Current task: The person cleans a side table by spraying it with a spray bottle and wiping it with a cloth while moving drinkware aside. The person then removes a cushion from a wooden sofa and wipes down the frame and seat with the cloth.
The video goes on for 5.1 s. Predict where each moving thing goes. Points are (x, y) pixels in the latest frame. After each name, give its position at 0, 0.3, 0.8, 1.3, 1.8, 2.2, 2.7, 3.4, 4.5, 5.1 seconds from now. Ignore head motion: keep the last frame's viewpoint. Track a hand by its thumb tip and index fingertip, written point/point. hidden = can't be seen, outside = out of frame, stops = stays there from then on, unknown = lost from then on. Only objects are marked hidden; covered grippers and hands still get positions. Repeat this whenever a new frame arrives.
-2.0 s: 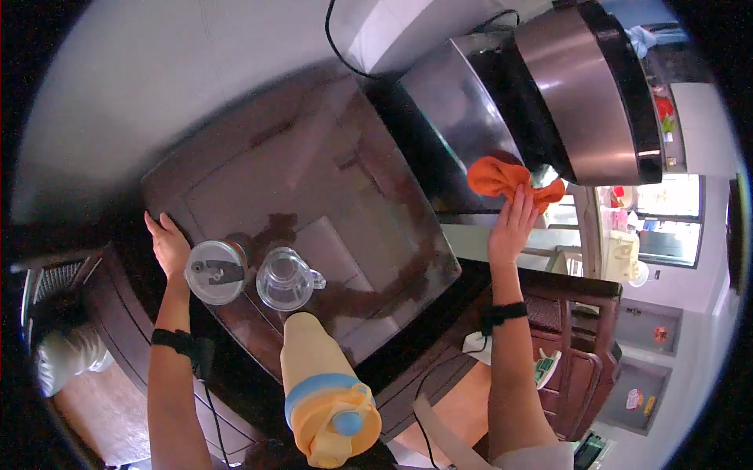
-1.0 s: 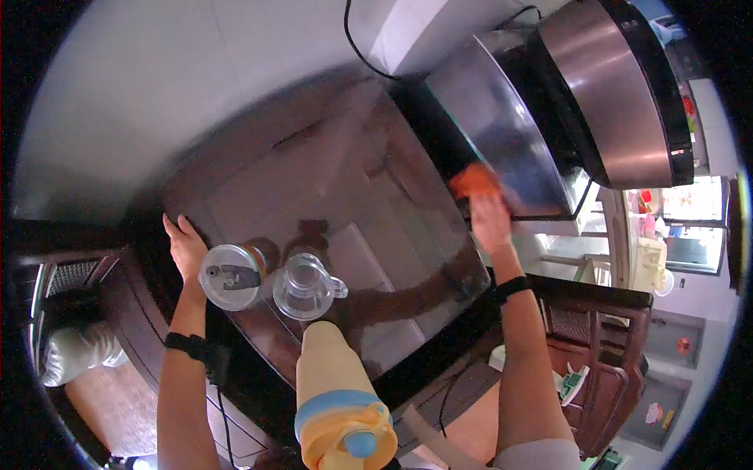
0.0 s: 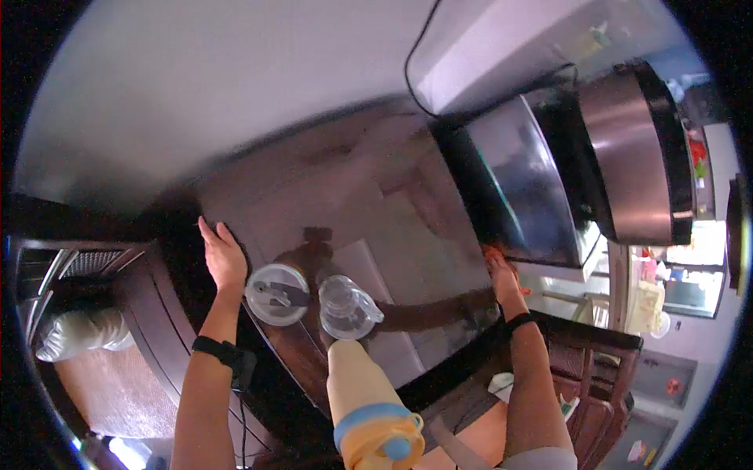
orange cloth: (495, 256) (452, 144) (467, 176) (386, 110) (324, 136) (467, 290) (465, 330) (475, 279) (479, 273) (478, 273)
cream tumbler with blue handle: (369, 409) (369, 409) (369, 409) (369, 409) (369, 409) (369, 409) (369, 409) (369, 409) (459, 111) (440, 96)
left hand: (220, 221)/(200, 215) (220, 220)/(200, 215) (220, 221)/(201, 215) (221, 223)/(201, 216) (220, 220)/(201, 214) (221, 216)/(201, 212) (273, 328)/(235, 285) (296, 378)/(263, 328) (451, 160)/(417, 106) (432, 161)/(395, 107)
right hand: (494, 245)/(485, 233) (457, 171)/(451, 158) (467, 205)/(467, 186) (394, 91)/(407, 95) (338, 146)/(335, 123) (483, 276)/(491, 268) (436, 334)/(458, 321) (450, 287)/(470, 270) stops

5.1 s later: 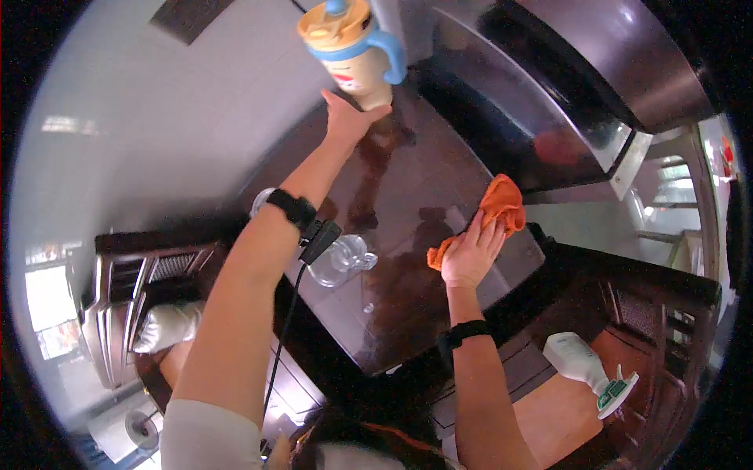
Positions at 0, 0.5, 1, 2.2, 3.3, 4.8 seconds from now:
orange cloth: (495, 211) (494, 212) (495, 211) (491, 215) (307, 297) (339, 350)
clear glass mug: (339, 260) (350, 233) (340, 117) (334, 120) stops
lidded cup with orange sleeve: (265, 202) (265, 202) (265, 202) (309, 150) stops
left hand: (391, 111)/(346, 80) (337, 258)/(349, 211) (337, 127)/(327, 89) (312, 154)/(281, 112) (231, 280)/(207, 276) (231, 279)/(206, 277)
right hand: (462, 231)/(481, 208) (463, 231)/(482, 209) (464, 231)/(482, 208) (463, 230)/(482, 208) (315, 309)/(311, 291) (346, 372)/(348, 370)

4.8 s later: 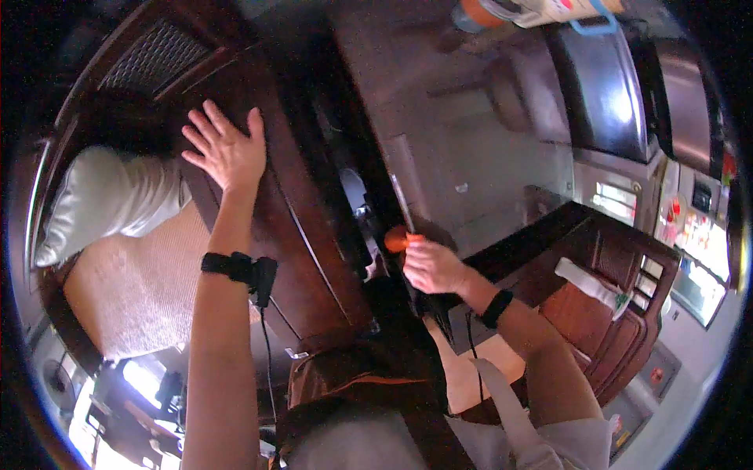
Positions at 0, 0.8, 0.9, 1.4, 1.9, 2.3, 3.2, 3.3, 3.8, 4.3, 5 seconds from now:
orange cloth: (400, 240) (473, 212) (526, 163) (543, 211) (506, 129) (553, 106) (522, 215) (496, 231) (419, 279) (403, 190) hidden
right hand: (408, 270)/(413, 266) (431, 228)/(451, 181) (483, 168)/(508, 135) (496, 214)/(525, 186) (456, 144)/(473, 106) (537, 62)/(555, 60) (544, 184)/(562, 203) (515, 198)/(538, 217) (415, 280)/(438, 258) (406, 213)/(414, 186) (312, 90)/(316, 70)

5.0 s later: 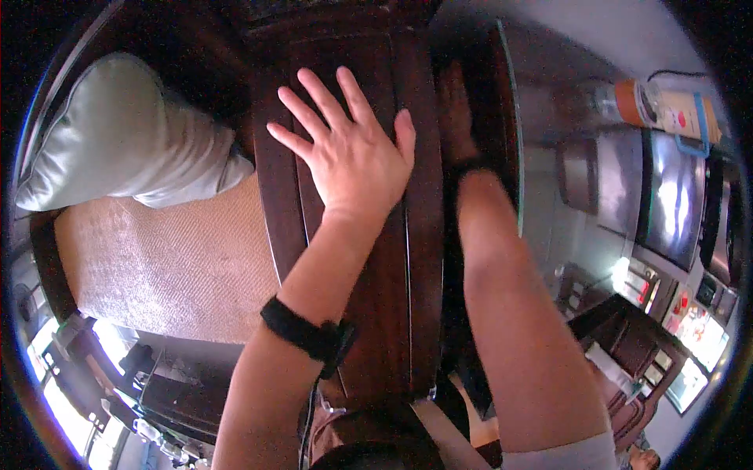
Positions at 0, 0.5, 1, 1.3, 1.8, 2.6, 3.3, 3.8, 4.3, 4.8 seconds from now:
orange cloth: hidden hidden hidden hidden (485, 50) (477, 239) (442, 325) (488, 313) (510, 302) (480, 277)
right hand: (438, 118)/(446, 96) (418, 121)/(427, 99) (435, 40)/(445, 29) (435, 50)/(442, 40) (481, 100)/(468, 63) (484, 244)/(475, 221) (460, 315)/(461, 304) (494, 312)/(498, 300) (509, 301)/(511, 288) (459, 310)/(450, 295)

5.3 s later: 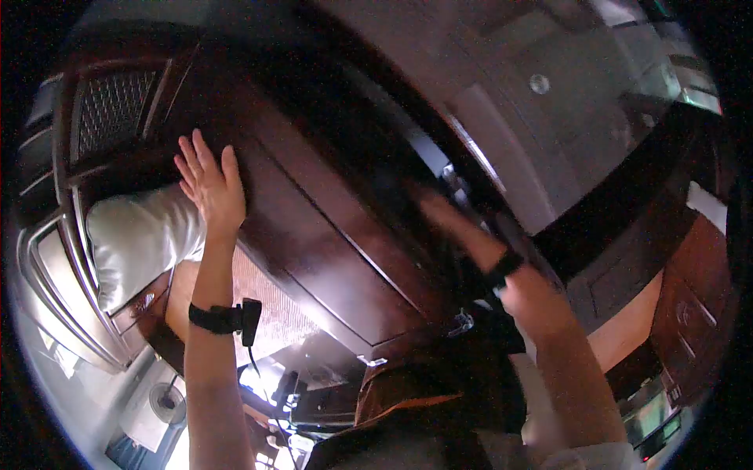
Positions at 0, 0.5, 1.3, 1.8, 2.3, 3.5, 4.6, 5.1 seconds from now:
orange cloth: (440, 131) (359, 127) (307, 100) (244, 32) hidden hidden hidden hidden
right hand: (405, 184)/(401, 172) (349, 132)/(345, 116) (302, 97)/(296, 86) (236, 31)/(235, 35) (267, 41)/(260, 41) (299, 65)/(293, 61) (418, 187)/(411, 177) (294, 56)/(291, 50)

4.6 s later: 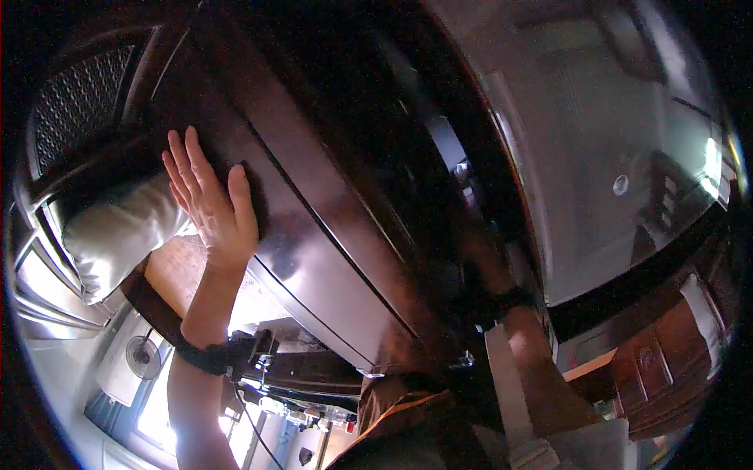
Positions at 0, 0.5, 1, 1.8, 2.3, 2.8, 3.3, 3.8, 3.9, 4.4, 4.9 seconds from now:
orange cloth: hidden hidden hidden (481, 340) (329, 290) (178, 95) (161, 79) (151, 110) (149, 120) (360, 360) (230, 225)
left hand: (232, 162)/(192, 124) (246, 164)/(189, 127) (248, 163)/(191, 128) (204, 196)/(161, 182) (260, 253)/(213, 239) (263, 258)/(213, 239) (257, 256)/(211, 242) (255, 256)/(211, 242) (249, 258)/(205, 247) (268, 331)/(258, 315) (323, 349)/(316, 340)
right hand: (442, 211)/(435, 195) (325, 27)/(321, 17) (383, 95)/(378, 81) (485, 334)/(481, 325) (297, 316)/(287, 302) (142, 115)/(144, 112) (174, 87)/(153, 81) (140, 155)/(139, 139) (143, 163)/(138, 150) (369, 373)/(352, 368) (239, 234)/(238, 219)

